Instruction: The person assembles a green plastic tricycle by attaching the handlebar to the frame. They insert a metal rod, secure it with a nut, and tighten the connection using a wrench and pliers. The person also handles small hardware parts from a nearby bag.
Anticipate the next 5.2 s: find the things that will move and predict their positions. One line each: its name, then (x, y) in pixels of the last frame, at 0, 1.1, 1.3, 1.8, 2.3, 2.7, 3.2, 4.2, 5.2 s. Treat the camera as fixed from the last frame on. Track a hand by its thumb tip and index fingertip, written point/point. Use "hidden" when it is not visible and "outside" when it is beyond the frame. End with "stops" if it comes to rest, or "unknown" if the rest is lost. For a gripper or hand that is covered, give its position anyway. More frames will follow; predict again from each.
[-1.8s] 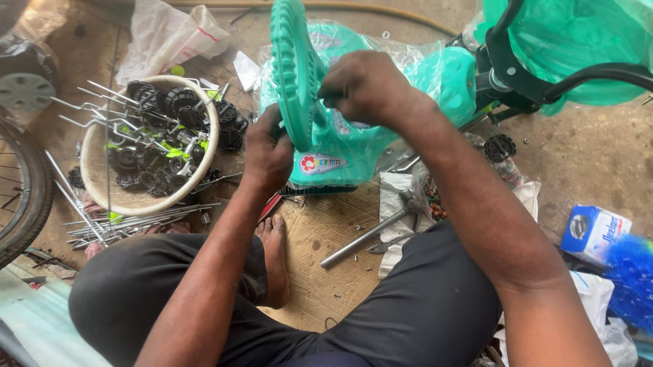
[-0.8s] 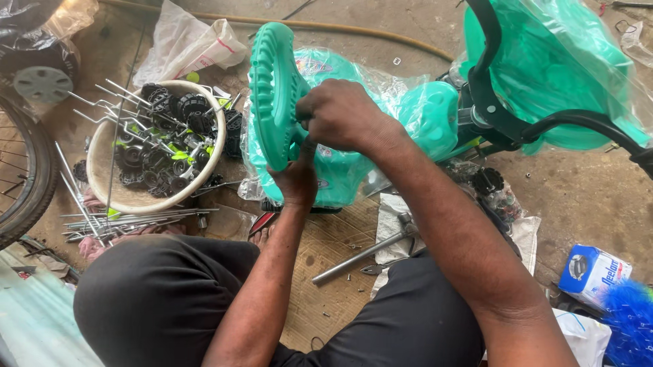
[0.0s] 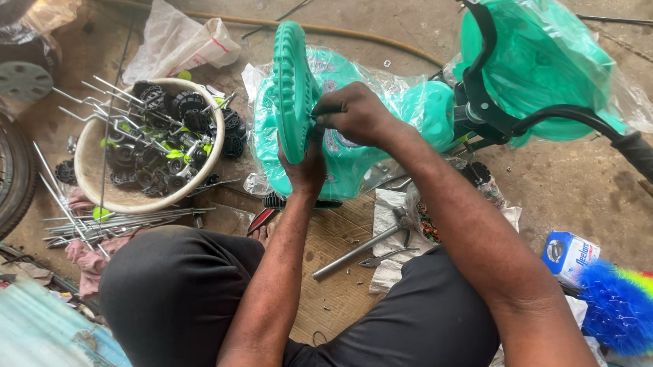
green plastic tricycle backrest: (293, 92) (292, 94) (299, 96) (295, 83) (308, 81) (301, 85) (301, 85) (317, 81) (330, 83)
thin metal rod: hidden hidden hidden hidden hidden (344, 105) (285, 116) (303, 110) (300, 111)
left hand: (319, 124)/(310, 124) (320, 128)/(322, 135) (322, 129)/(324, 135) (326, 123)/(323, 117) (327, 129)/(313, 120) (313, 138)/(318, 121) (277, 114)/(274, 99) (297, 109)/(297, 106) (306, 107)/(302, 111)
right hand: (321, 121)/(317, 117) (330, 122)/(325, 121) (329, 124)/(325, 121) (375, 96)/(369, 94) (477, 86)/(474, 86) (348, 114)/(346, 106) (312, 124)/(310, 115) (343, 104)/(340, 102) (338, 125)/(331, 125)

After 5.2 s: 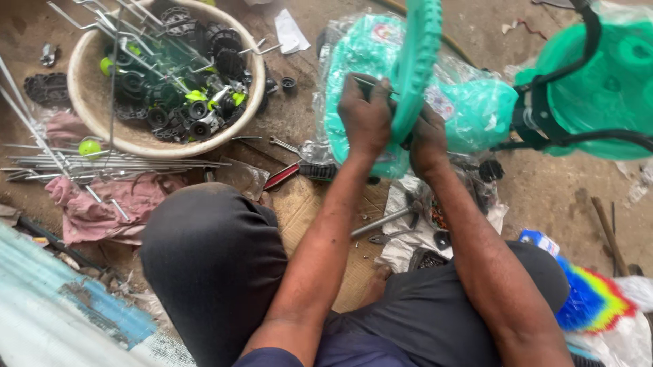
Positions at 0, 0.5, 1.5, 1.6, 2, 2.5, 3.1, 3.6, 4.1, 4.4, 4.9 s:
green plastic tricycle backrest: (416, 63) (397, 74) (389, 59) (397, 61) (414, 58) (415, 60) (395, 66) (389, 70) (423, 66) (402, 56) (404, 107)
thin metal rod: (375, 86) hidden hidden hidden hidden hidden hidden (361, 93) (383, 95) hidden hidden
left hand: (385, 83)/(378, 86) (367, 95)/(359, 97) (389, 111)/(377, 81) (410, 126)/(390, 83) (409, 121)/(397, 98) (415, 116)/(401, 96) (382, 90)/(381, 92) (373, 83)/(382, 84) (414, 122)/(393, 103) (404, 115)/(383, 102) (424, 111)/(400, 86)
right hand: (409, 109)/(398, 106) (400, 111)/(391, 92) (401, 109)/(391, 93) (412, 102)/(395, 94) (413, 95)/(408, 96) (413, 88)/(406, 97) (404, 106)/(392, 92) (401, 107)/(390, 94) (472, 57)/(462, 52) (345, 72)/(339, 67) (362, 87)/(356, 78)

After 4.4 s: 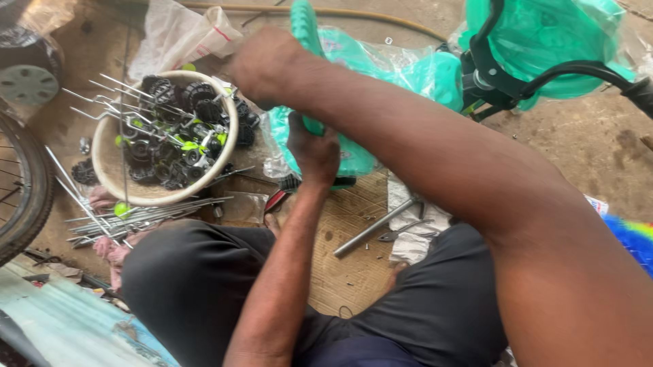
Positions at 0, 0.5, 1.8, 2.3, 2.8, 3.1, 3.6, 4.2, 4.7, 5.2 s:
green plastic tricycle backrest: (308, 56) (323, 101) (321, 67) (324, 66) (323, 65) (322, 66) (325, 65) (321, 61) (328, 56) (322, 52)
thin metal rod: hidden hidden hidden (378, 82) (372, 83) (371, 83) (365, 86) (362, 90) (367, 83) (364, 89)
left hand: (332, 108)/(311, 102) (344, 99)/(315, 83) (338, 104)/(325, 88) (341, 102)/(334, 97) (341, 103)/(333, 98) (340, 103)/(332, 98) (342, 103)/(336, 99) (340, 105)/(338, 101) (342, 107)/(336, 101) (336, 101)/(332, 95)
right hand: (266, 86)/(262, 83) (298, 93)/(293, 87) (404, 13)/(392, 29) (399, 75)/(391, 73) (392, 74)/(384, 74) (391, 76)/(383, 75) (374, 78)/(372, 85) (376, 78)/(373, 94) (374, 77)/(371, 89) (367, 80)/(369, 95)

